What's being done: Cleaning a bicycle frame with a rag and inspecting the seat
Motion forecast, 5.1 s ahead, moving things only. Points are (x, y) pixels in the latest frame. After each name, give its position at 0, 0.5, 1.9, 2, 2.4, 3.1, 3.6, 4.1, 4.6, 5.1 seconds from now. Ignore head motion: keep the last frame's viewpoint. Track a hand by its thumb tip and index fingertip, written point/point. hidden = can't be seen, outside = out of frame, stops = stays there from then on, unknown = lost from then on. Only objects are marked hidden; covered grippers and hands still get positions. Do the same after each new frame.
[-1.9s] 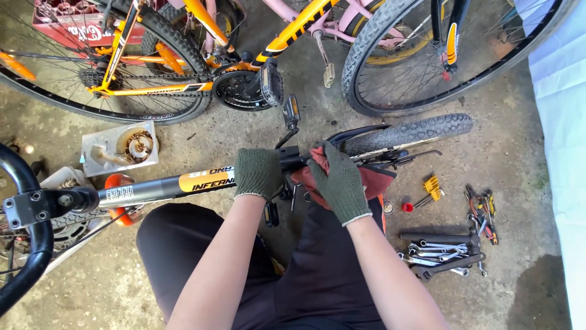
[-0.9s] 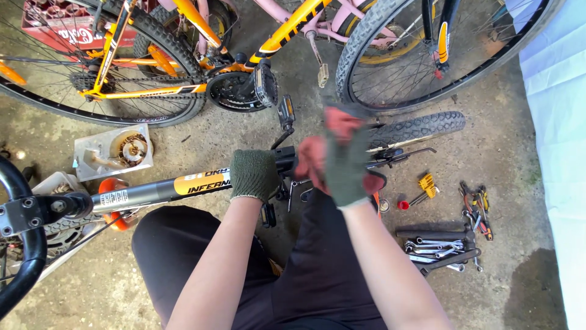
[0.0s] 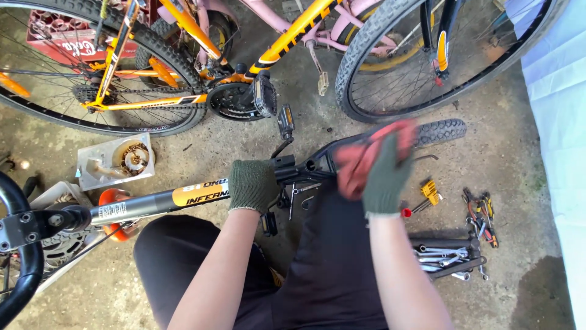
red rag: (362, 160) (384, 152) (368, 170) (361, 171) (347, 166) (322, 164) (322, 154) (324, 180) (291, 152) (305, 154)
right hand: (380, 134)/(386, 135) (317, 132)/(336, 133) (359, 172)/(363, 174) (349, 175)/(351, 177) (351, 153)/(348, 157) (320, 164)/(333, 155) (319, 159)/(327, 145) (324, 183)/(334, 166) (293, 161)/(299, 150) (303, 160)/(312, 148)

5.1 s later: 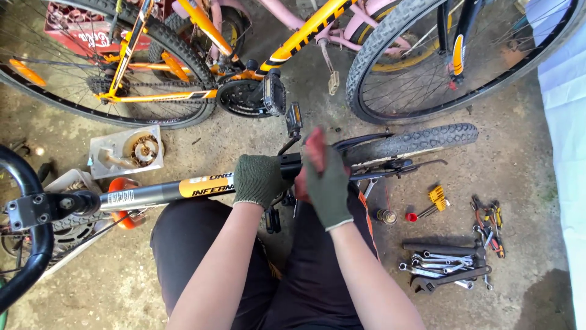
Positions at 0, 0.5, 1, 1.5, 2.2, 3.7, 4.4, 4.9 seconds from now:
red rag: (313, 156) (303, 146) (305, 167) (312, 187) (311, 179) (357, 166) (323, 148) (318, 162)
right hand: (311, 162)/(320, 150) (297, 153)/(306, 148) (296, 169)/(311, 153) (316, 190)/(323, 161) (292, 156)/(305, 156) (349, 126)/(360, 125) (328, 162)/(329, 155) (328, 165)/(325, 147)

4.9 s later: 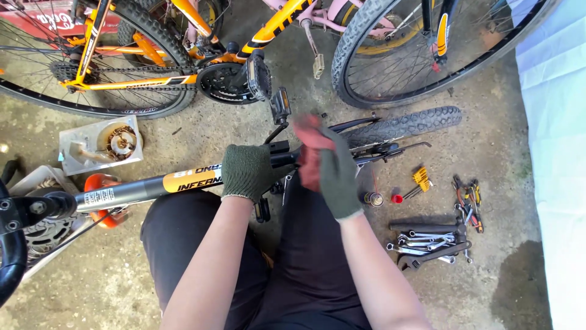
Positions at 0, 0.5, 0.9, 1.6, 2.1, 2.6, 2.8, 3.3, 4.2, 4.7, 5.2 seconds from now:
red rag: (309, 151) (295, 140) (304, 156) (291, 155) (327, 164) (290, 153) (288, 151) (287, 160) (300, 173) (306, 173) (334, 158)
right hand: (320, 154)/(316, 135) (299, 119)/(305, 120) (316, 144)/(326, 133) (286, 142)/(293, 128) (364, 136)/(352, 119) (290, 153)/(297, 129) (295, 137)/(302, 119) (289, 143)/(301, 124) (297, 150)/(317, 128) (298, 158)/(313, 126) (369, 139)/(364, 134)

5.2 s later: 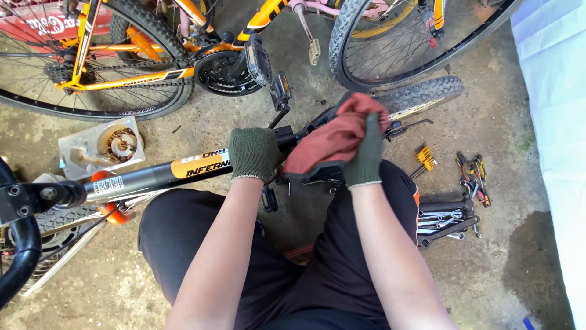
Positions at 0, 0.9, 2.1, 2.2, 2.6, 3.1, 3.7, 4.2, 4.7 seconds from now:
red rag: (334, 138) (320, 146) (299, 142) (298, 146) (294, 153) (315, 144) (284, 138) (306, 149) (296, 154)
right hand: (367, 114)/(362, 111) (317, 149)/(315, 117) (303, 112)/(314, 109) (301, 125)/(311, 112) (297, 116)/(305, 118) (346, 137)/(340, 123) (282, 126)/(294, 105) (314, 149)/(312, 120) (300, 141)/(306, 114)

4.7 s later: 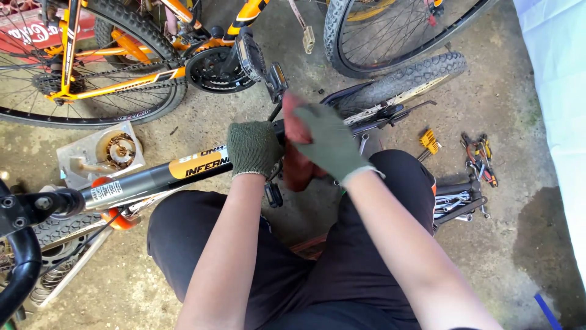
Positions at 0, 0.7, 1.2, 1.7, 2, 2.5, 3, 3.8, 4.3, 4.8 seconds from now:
red rag: (297, 147) (301, 135) (291, 134) (297, 138) (315, 117) (307, 133) (315, 127) (317, 123) (318, 133) (356, 132)
small black Inferno bicycle: (207, 162) (210, 162) (204, 164) (204, 166) (203, 167) (200, 168) (200, 174) (201, 163) (199, 151) (197, 148)
left hand: (270, 135)/(266, 139) (266, 136)/(262, 142) (283, 125)/(261, 140) (280, 124)/(261, 141) (277, 124)/(261, 143) (272, 126)/(260, 146) (274, 130)/(259, 149) (275, 120)/(261, 139) (274, 112)/(259, 128) (271, 108)/(256, 127)
right hand: (300, 133)/(304, 105) (314, 107)/(313, 99) (290, 131)/(289, 106) (292, 106)/(300, 106) (331, 70)/(336, 73) (310, 95)/(324, 102) (330, 83)/(335, 88) (326, 139)/(327, 126) (339, 136)/(345, 122) (378, 121)/(377, 112)

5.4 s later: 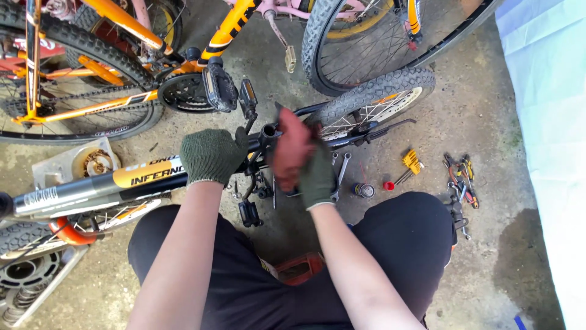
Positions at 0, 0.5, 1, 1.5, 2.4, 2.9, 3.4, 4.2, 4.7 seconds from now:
red rag: (292, 149) (301, 153) (261, 150) (280, 156) (323, 170) (310, 177) (321, 168) (285, 206) (284, 227)
small black Inferno bicycle: (157, 171) (161, 168) (156, 167) (156, 168) (153, 184) (151, 182) (154, 181) (131, 224) (131, 224)
left hand: (239, 129)/(223, 147) (240, 129)/(225, 145) (237, 131)/(227, 144) (241, 127)/(225, 142) (245, 136)/(230, 148) (254, 152)/(240, 141) (253, 154)/(241, 140) (267, 172)/(269, 156) (284, 192)/(285, 177)
right hand: (300, 158)/(307, 148) (320, 152)/(315, 133) (264, 132)/(269, 107) (279, 146)/(280, 121) (326, 152)/(336, 135) (318, 155)/(314, 146) (328, 153)/(339, 133) (287, 200)/(286, 171) (288, 223)/(297, 193)

